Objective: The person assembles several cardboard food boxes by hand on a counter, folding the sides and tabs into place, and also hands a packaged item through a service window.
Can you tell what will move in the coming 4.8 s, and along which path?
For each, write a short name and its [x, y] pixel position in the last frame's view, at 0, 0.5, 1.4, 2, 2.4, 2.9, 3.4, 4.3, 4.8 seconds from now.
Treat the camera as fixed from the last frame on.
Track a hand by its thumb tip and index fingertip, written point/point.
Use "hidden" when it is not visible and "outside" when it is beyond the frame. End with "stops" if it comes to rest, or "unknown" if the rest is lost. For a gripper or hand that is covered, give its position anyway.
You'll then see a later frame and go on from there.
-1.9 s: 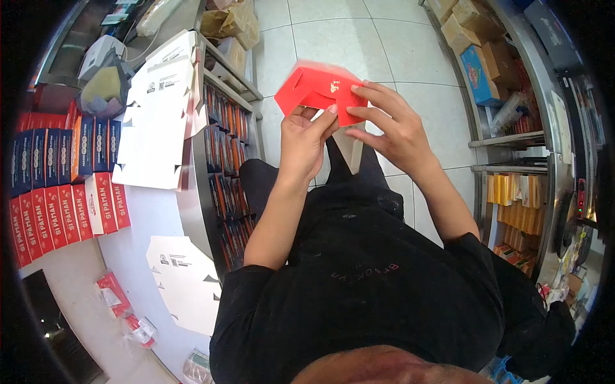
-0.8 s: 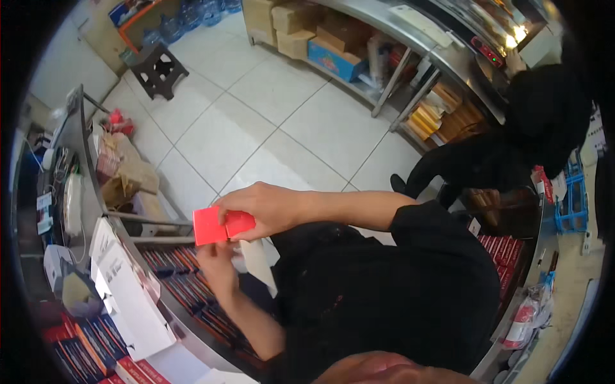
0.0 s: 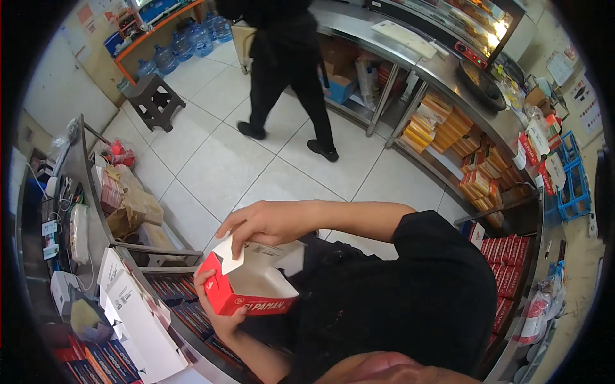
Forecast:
red and white food box: [250, 278] [227, 276] [285, 292] [288, 299] [271, 330] outside outside stops
red and white food box folded from a flat blank: [139, 319] [139, 319] [139, 319] [139, 319] [139, 319] [139, 319] [139, 319] [138, 350] [128, 350]
left hand: [256, 299]/[211, 264] [192, 279]/[206, 258] [233, 314]/[237, 286] [270, 318]/[266, 312] [267, 323]/[255, 327] outside outside [184, 350]/[177, 348] [170, 364]/[164, 362]
right hand: [250, 251]/[236, 261] [269, 289]/[248, 286] [282, 253]/[281, 256] [291, 261]/[286, 258] [263, 299]/[245, 294] [223, 283]/[225, 289] [248, 264]/[249, 270] [255, 280]/[250, 280] [234, 278]/[232, 277]

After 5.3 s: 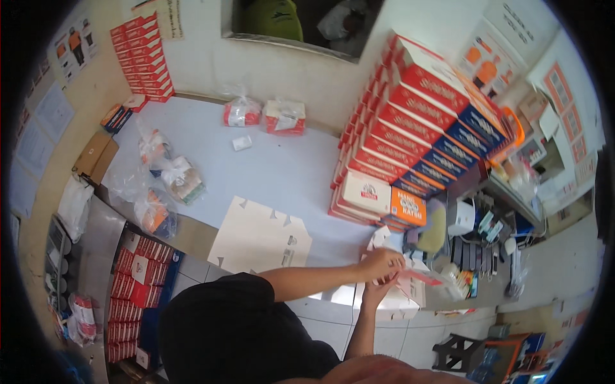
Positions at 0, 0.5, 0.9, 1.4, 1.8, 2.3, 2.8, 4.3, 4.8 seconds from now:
red and white food box folded from a flat blank: [411, 278] [405, 260] [430, 268] [394, 257] [354, 257] stops
left hand: [400, 270]/[403, 267] [409, 259]/[411, 254] [416, 296]/[421, 296] [365, 305]/[374, 299] [238, 234]/[236, 227] [177, 195]/[162, 189] [160, 192]/[172, 194] [170, 182]/[173, 185] [166, 194]/[161, 190]
right hand: [368, 274]/[399, 270] [367, 295]/[373, 285] [378, 297]/[380, 292] [389, 291]/[380, 292] [366, 285]/[368, 297] [185, 188]/[192, 172] [173, 207]/[172, 192] [162, 200]/[162, 183] [183, 206]/[185, 190]

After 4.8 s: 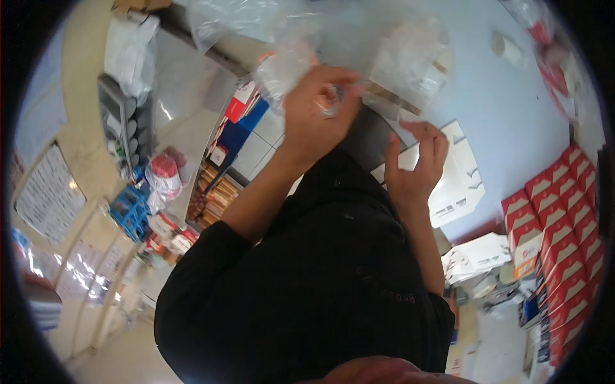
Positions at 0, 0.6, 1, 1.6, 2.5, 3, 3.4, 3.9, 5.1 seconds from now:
large bagged blue and orange food boxes: outside outside hidden hidden outside outside outside outside [392, 1]
left hand: [354, 91]/[341, 72] [293, 87]/[277, 76] [280, 98]/[276, 83] [282, 99]/[278, 82] [275, 32]/[269, 17] outside outside [335, 2]/outside [270, 22]/[316, 12]
right hand: [386, 138]/[404, 111] [308, 79]/[324, 63] [297, 105]/[320, 69] [306, 108]/[322, 71] outside outside outside outside outside

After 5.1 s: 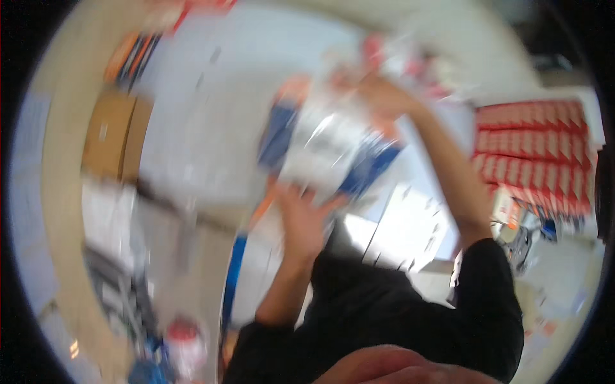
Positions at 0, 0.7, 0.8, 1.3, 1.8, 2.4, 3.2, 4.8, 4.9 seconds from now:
red and white food box folded from a flat blank: [474, 249] [474, 249] [474, 249] [474, 249] [474, 249] [474, 249] [497, 270] [520, 289] [520, 285]
large bagged blue and orange food boxes: [327, 142] [486, 152] [513, 135] [531, 36] [548, 41] hidden hidden hidden hidden
left hand: [270, 191]/[284, 171] [440, 138]/[460, 129] [474, 110]/[484, 109] [517, 19]/[520, 33] [515, 13]/[507, 26] [397, 234]/[392, 224] [485, 279]/[484, 273] [509, 303]/[513, 291] [526, 286]/[523, 279]
right hand: [332, 92]/[329, 95] [520, 140]/[521, 117] [552, 115]/[552, 104] unknown

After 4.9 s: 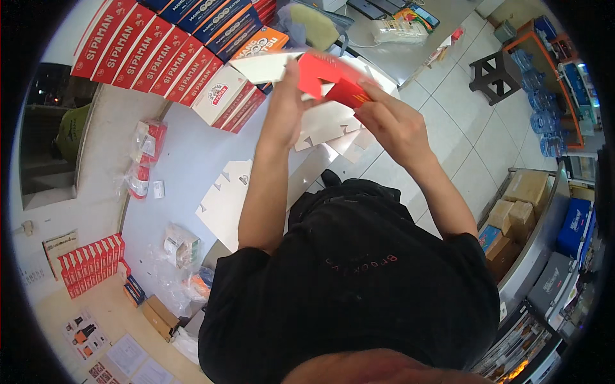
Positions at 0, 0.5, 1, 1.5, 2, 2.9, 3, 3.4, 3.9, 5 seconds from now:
red and white food box folded from a flat blank: [317, 77] [318, 85] [319, 108] [293, 110] [305, 119] [304, 143] [299, 138] [285, 127] [293, 136] [285, 135]
left hand: [310, 67]/[320, 59] [336, 86]/[325, 75] [335, 94]/[335, 84] [350, 145]/[353, 118] [276, 95]/[291, 87] [288, 118]/[298, 108] [288, 121]/[292, 118] [282, 118]/[292, 124] [275, 158]/[280, 153] [292, 168]/[254, 114]
right hand: [362, 114]/[372, 108] [353, 103]/[364, 96] [336, 126]/[355, 87] [371, 144]/[360, 103] [350, 135]/[335, 118] [327, 121]/[330, 110] [323, 119]/[325, 110] [304, 120]/[304, 110] [309, 125]/[295, 94] [305, 90]/[281, 97]

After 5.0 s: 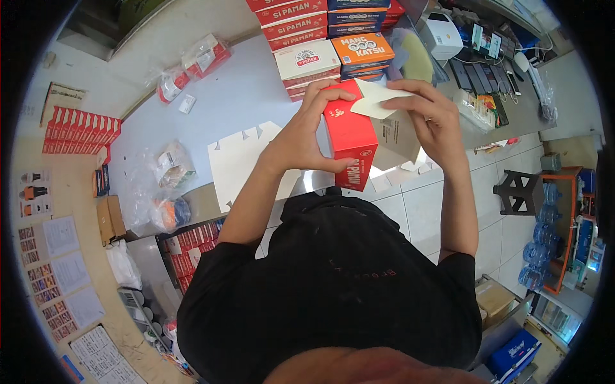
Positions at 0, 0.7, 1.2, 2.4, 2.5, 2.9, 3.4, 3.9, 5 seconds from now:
red and white food box folded from a flat blank: [367, 132] [327, 124] [334, 152] [343, 194] [343, 194] [344, 195] [304, 77] [313, 51] [299, 48]
left hand: [351, 162]/[354, 97] [291, 88]/[314, 97] [316, 111]/[343, 119] [312, 208]/[308, 199] [311, 202]/[308, 195] [307, 170]/[306, 165] [297, 143]/[317, 151] [286, 145]/[300, 151] [340, 116]/[337, 113]
right hand: [407, 110]/[389, 102] [376, 158]/[366, 133] [348, 174]/[353, 145] [389, 215]/[384, 201] [385, 211]/[382, 198] [382, 172]/[378, 168] [331, 94]/[325, 67] [326, 68]/[313, 47] [418, 194]/[430, 180]

